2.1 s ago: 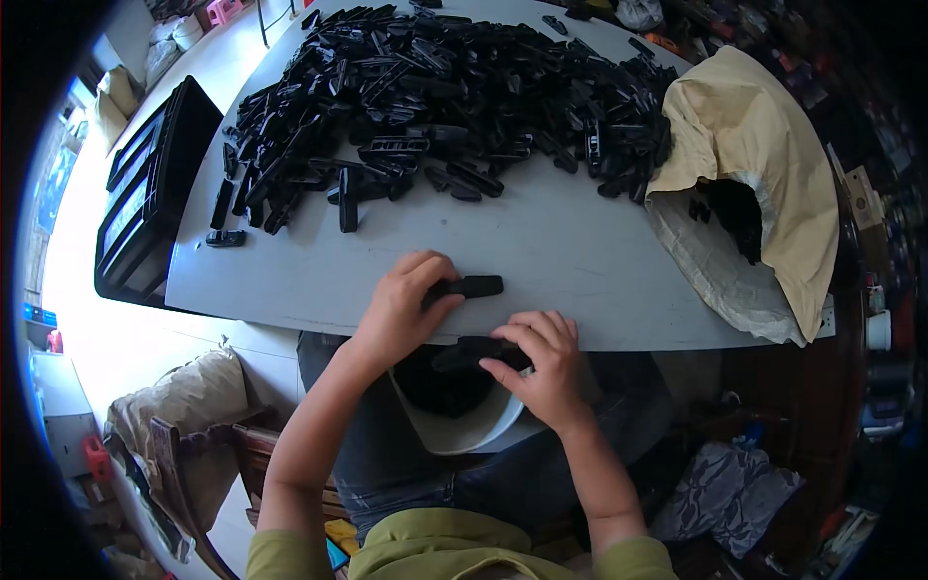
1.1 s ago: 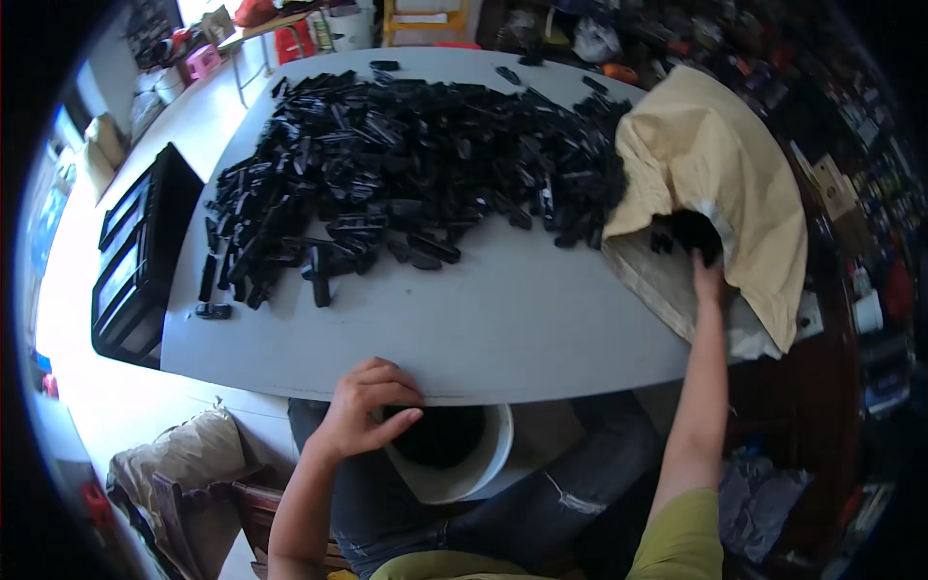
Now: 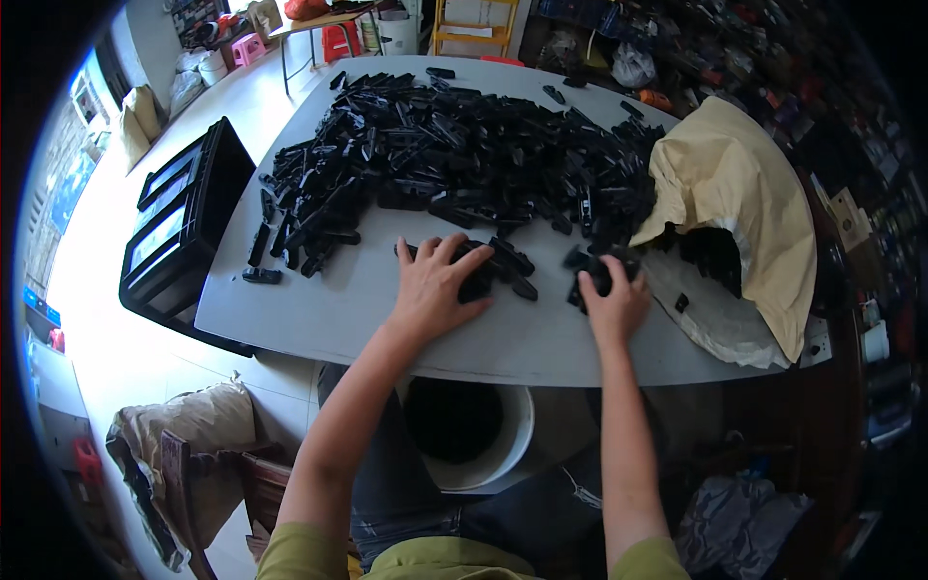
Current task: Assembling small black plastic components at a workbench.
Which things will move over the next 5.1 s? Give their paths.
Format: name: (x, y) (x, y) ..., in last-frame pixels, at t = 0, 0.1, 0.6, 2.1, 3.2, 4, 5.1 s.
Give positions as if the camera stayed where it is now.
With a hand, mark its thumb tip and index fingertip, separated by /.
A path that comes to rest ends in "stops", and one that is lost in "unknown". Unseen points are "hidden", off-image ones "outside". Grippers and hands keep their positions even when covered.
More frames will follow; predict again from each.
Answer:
handful of small black clips: (597, 271) (570, 275) (558, 276) stops
long black plastic shell: hidden hidden (440, 305) (477, 381) hidden hidden hidden
long black plastic shell: hidden hidden hidden (449, 298) (479, 371) hidden hidden
long black plastic shell: hidden hidden hidden hidden (474, 303) (510, 302) (506, 320)
small black plastic clip: hidden hidden hidden (561, 322) (518, 374) hidden hidden
small black plastic clip: hidden hidden hidden hidden hidden (576, 334) (582, 314)
left hand: (480, 300)/(485, 246) (490, 314)/(496, 257) (415, 315)/(400, 287) (472, 388)/(484, 366) (472, 379)/(481, 357) (492, 319)/(496, 300) (488, 341)/(498, 320)
right hand: (581, 275)/(604, 256) (553, 275)/(574, 253) (554, 322)/(567, 309) (506, 392)/(506, 369) (508, 386)/(508, 358) (571, 342)/(571, 317) (576, 316)/(584, 301)

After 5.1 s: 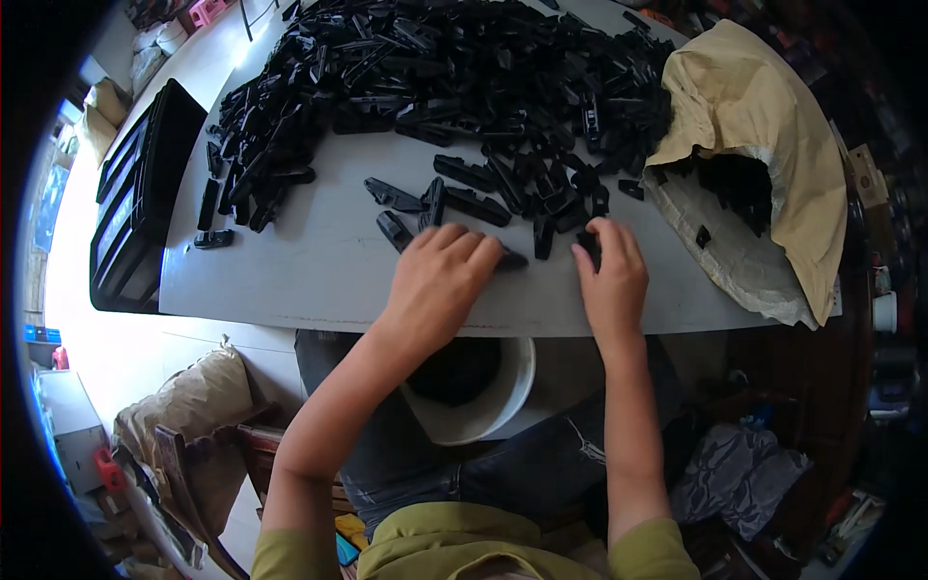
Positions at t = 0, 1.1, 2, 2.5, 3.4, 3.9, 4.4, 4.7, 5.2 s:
long black plastic shell: (497, 257) (489, 308) hidden hidden hidden hidden hidden hidden hidden
long black plastic shell: (396, 232) (396, 232) (472, 288) (471, 299) (485, 327) hidden hidden hidden hidden
long black plastic shell: (432, 206) (432, 206) (432, 206) (432, 206) (467, 294) hidden hidden hidden hidden
long black plastic shell: (476, 206) (476, 206) (476, 206) (476, 206) (476, 206) (476, 206) (497, 274) (504, 298) (496, 302)
small black plastic clip: (589, 246) (543, 312) hidden hidden hidden hidden hidden hidden hidden
small black plastic clip: hidden hidden (524, 264) (509, 303) hidden hidden hidden hidden hidden
small black plastic clip: hidden hidden (536, 231) (536, 231) (511, 286) hidden hidden hidden hidden
small black plastic clip: hidden (597, 238) (597, 238) (597, 238) (597, 238) (600, 245) (596, 274) (536, 303) (537, 310)
left hand: (478, 283)/(488, 258) (477, 320)/(487, 294) (459, 296)/(460, 272) (466, 309)/(470, 288) (455, 307)/(460, 287) (479, 314)/(483, 294) (482, 294)/(491, 265) (482, 296)/(502, 272) (485, 313)/(494, 289)
right hand: (582, 249)/(592, 231) (531, 322)/(533, 297) (522, 276)/(518, 245) (503, 317)/(503, 286) (510, 300)/(513, 275) (571, 257)/(586, 244) (595, 279)/(604, 259) (540, 314)/(551, 291) (521, 311)/(529, 286)

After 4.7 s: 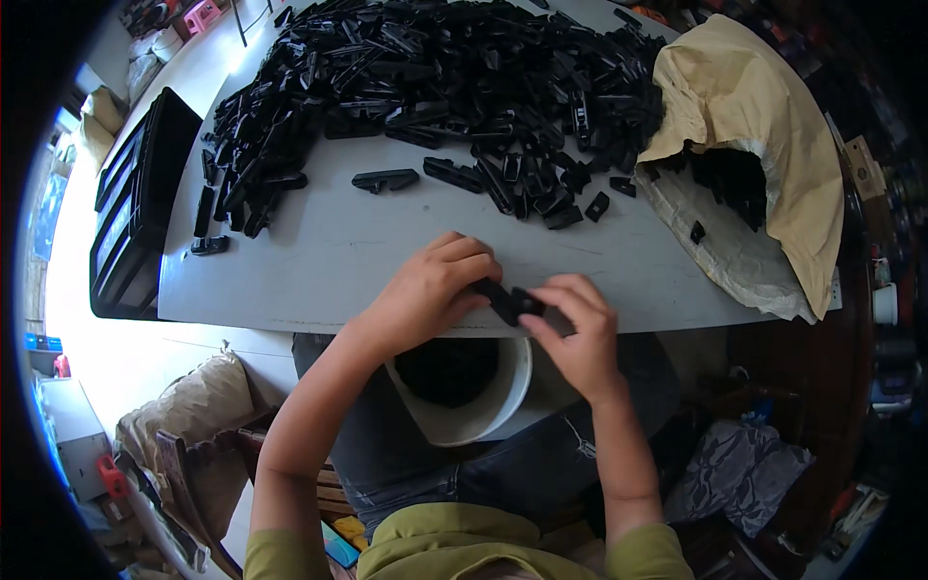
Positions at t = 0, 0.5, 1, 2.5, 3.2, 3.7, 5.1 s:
long black plastic shell: (494, 297) (487, 302) (470, 327) (470, 327) (470, 327) (470, 327) hidden
long black plastic shell: (452, 174) (452, 174) (463, 221) hidden hidden hidden hidden
long black plastic shell: (384, 180) (384, 180) (384, 180) (384, 180) (450, 273) (478, 302) (483, 313)
long black plastic shell: hidden (490, 187) (490, 187) (490, 187) (490, 187) (490, 187) (471, 270)
small black plastic clip: hidden hidden hidden (536, 233) (491, 272) hidden hidden
left hand: (473, 296)/(492, 272) (477, 313)/(485, 289) (450, 233)/(455, 209) (424, 268)/(435, 239) (448, 282)/(460, 258) (458, 291)/(468, 264) (457, 283)/(465, 254)
right hand: (532, 313)/(542, 290) (513, 310)/(521, 285) (559, 232)/(575, 219) (512, 264)/(529, 231) (495, 285)/(496, 252) (502, 283)/(511, 259) (566, 237)/(571, 223)

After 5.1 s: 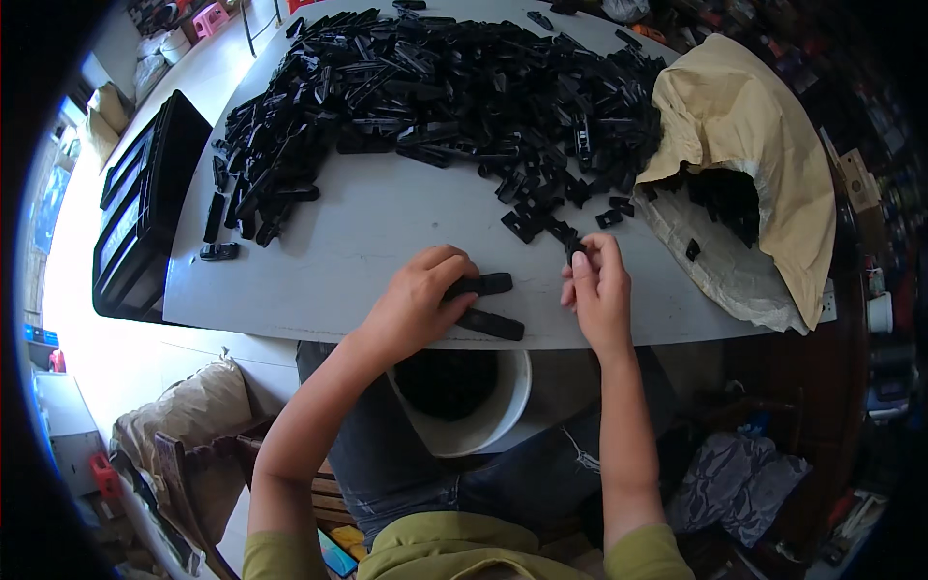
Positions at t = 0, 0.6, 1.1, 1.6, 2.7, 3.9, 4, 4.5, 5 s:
long black plastic shell: (490, 325) (490, 325) (490, 325) (491, 361) hidden hidden hidden hidden hidden
long black plastic shell: (478, 286) (476, 288) (482, 293) (481, 339) hidden hidden hidden hidden hidden
handful of long black plastic parts: hidden hidden hidden (434, 141) (435, 197) (415, 213) stops
long black plastic shell: hidden hidden hidden hidden (288, 315) (288, 315) (288, 315) (288, 315) (415, 310)
small black plastic clip: (574, 249) (505, 269) (534, 295) hidden hidden hidden hidden hidden hidden
small black plastic clip: hidden hidden hidden hidden (611, 265) (472, 327) (481, 331) hidden hidden
small black plastic clip: hidden hidden hidden hidden (440, 262) (440, 262) (440, 262) (440, 262) (506, 289)
left hand: (464, 298)/(473, 271) (473, 300)/(482, 278) (464, 303)/(471, 281) (449, 317)/(459, 302) (464, 252)/(471, 224) (425, 343)/(432, 316) (425, 344)/(431, 319) (372, 353)/(370, 330) (408, 334)/(407, 305)
right hand: (569, 256)/(574, 242) (511, 281)/(501, 252) (526, 306)/(528, 278) (489, 288)/(491, 257) (633, 275)/(632, 255) (473, 336)/(477, 313) (474, 344)/(476, 323) (449, 326)/(460, 290) (502, 293)/(504, 277)

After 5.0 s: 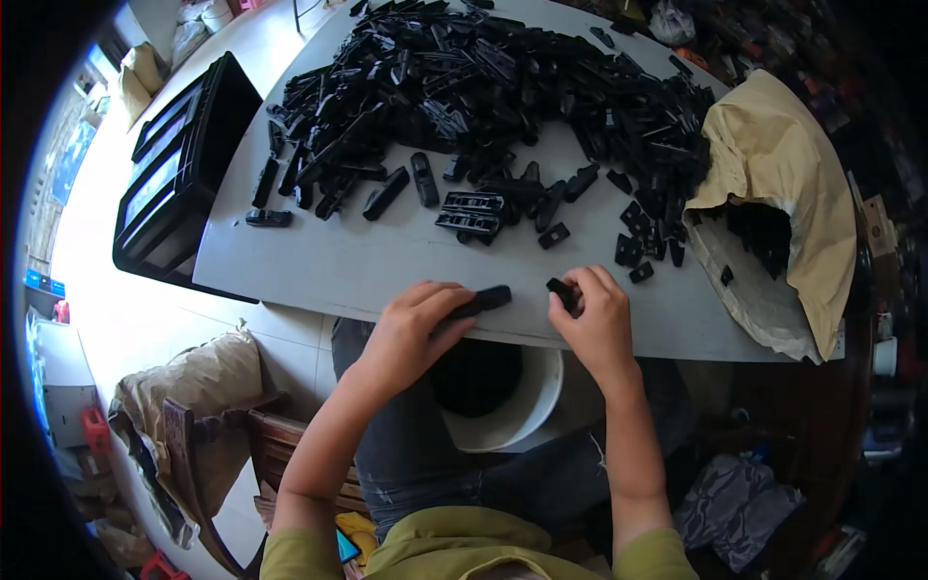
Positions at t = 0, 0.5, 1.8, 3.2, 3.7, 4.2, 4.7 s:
long black plastic shell: (476, 303) (505, 320) (502, 324) hidden hidden hidden hidden
long black plastic shell: hidden hidden (450, 217) (501, 317) (511, 325) hidden hidden
long black plastic shell: hidden hidden hidden (475, 243) (488, 277) (503, 288) (543, 324)
long black plastic shell: hidden hidden (486, 223) (486, 223) (486, 223) (486, 223) (499, 254)
small black plastic clip: (563, 293) (547, 326) hidden hidden hidden hidden hidden
small black plastic clip: hidden hidden (523, 247) (523, 247) (520, 277) (535, 298) hidden
left hand: (464, 325)/(468, 296) (483, 328)/(495, 303) (444, 231)/(434, 200) (490, 318)/(500, 294) (479, 286)/(480, 265) (490, 300)/(497, 279) (486, 275)/(492, 253)
right hand: (556, 296)/(561, 281) (549, 335)/(553, 318) (571, 252)/(562, 222) (528, 316)/(535, 287) (521, 284)/(522, 259) (525, 310)/(528, 285) (629, 294)/(631, 273)

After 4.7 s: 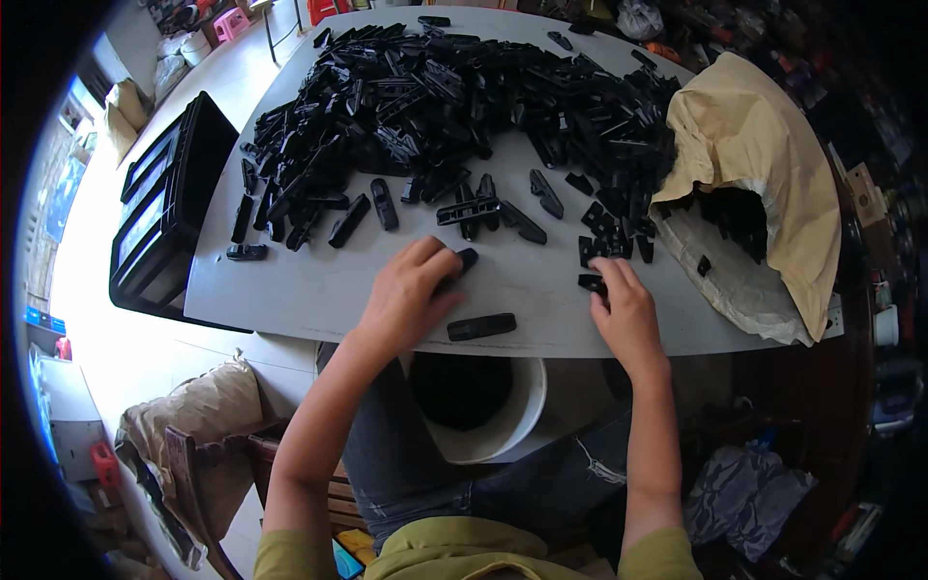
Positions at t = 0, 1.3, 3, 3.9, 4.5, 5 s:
long black plastic shell: (455, 268) (515, 311) stops
long black plastic shell: (468, 210) (467, 232) (502, 269) (518, 300) stops
long black plastic shell: hidden (490, 199) (490, 199) (495, 200) (489, 250) (510, 273)
small black plastic clip: hidden (568, 275) (529, 275) hidden hidden hidden
small black plastic clip: hidden hidden hidden hidden (601, 217) (536, 273)
left hand: (448, 290)/(451, 268) (472, 252)/(477, 222) (476, 281)/(492, 259) (482, 246)/(497, 218) (493, 262)/(499, 240) (498, 282)/(507, 264)
right hand: (597, 293)/(596, 273) (562, 288)/(561, 256) (527, 280)/(527, 255) (587, 262)/(594, 252) (594, 230)/(613, 228) (541, 284)/(551, 266)

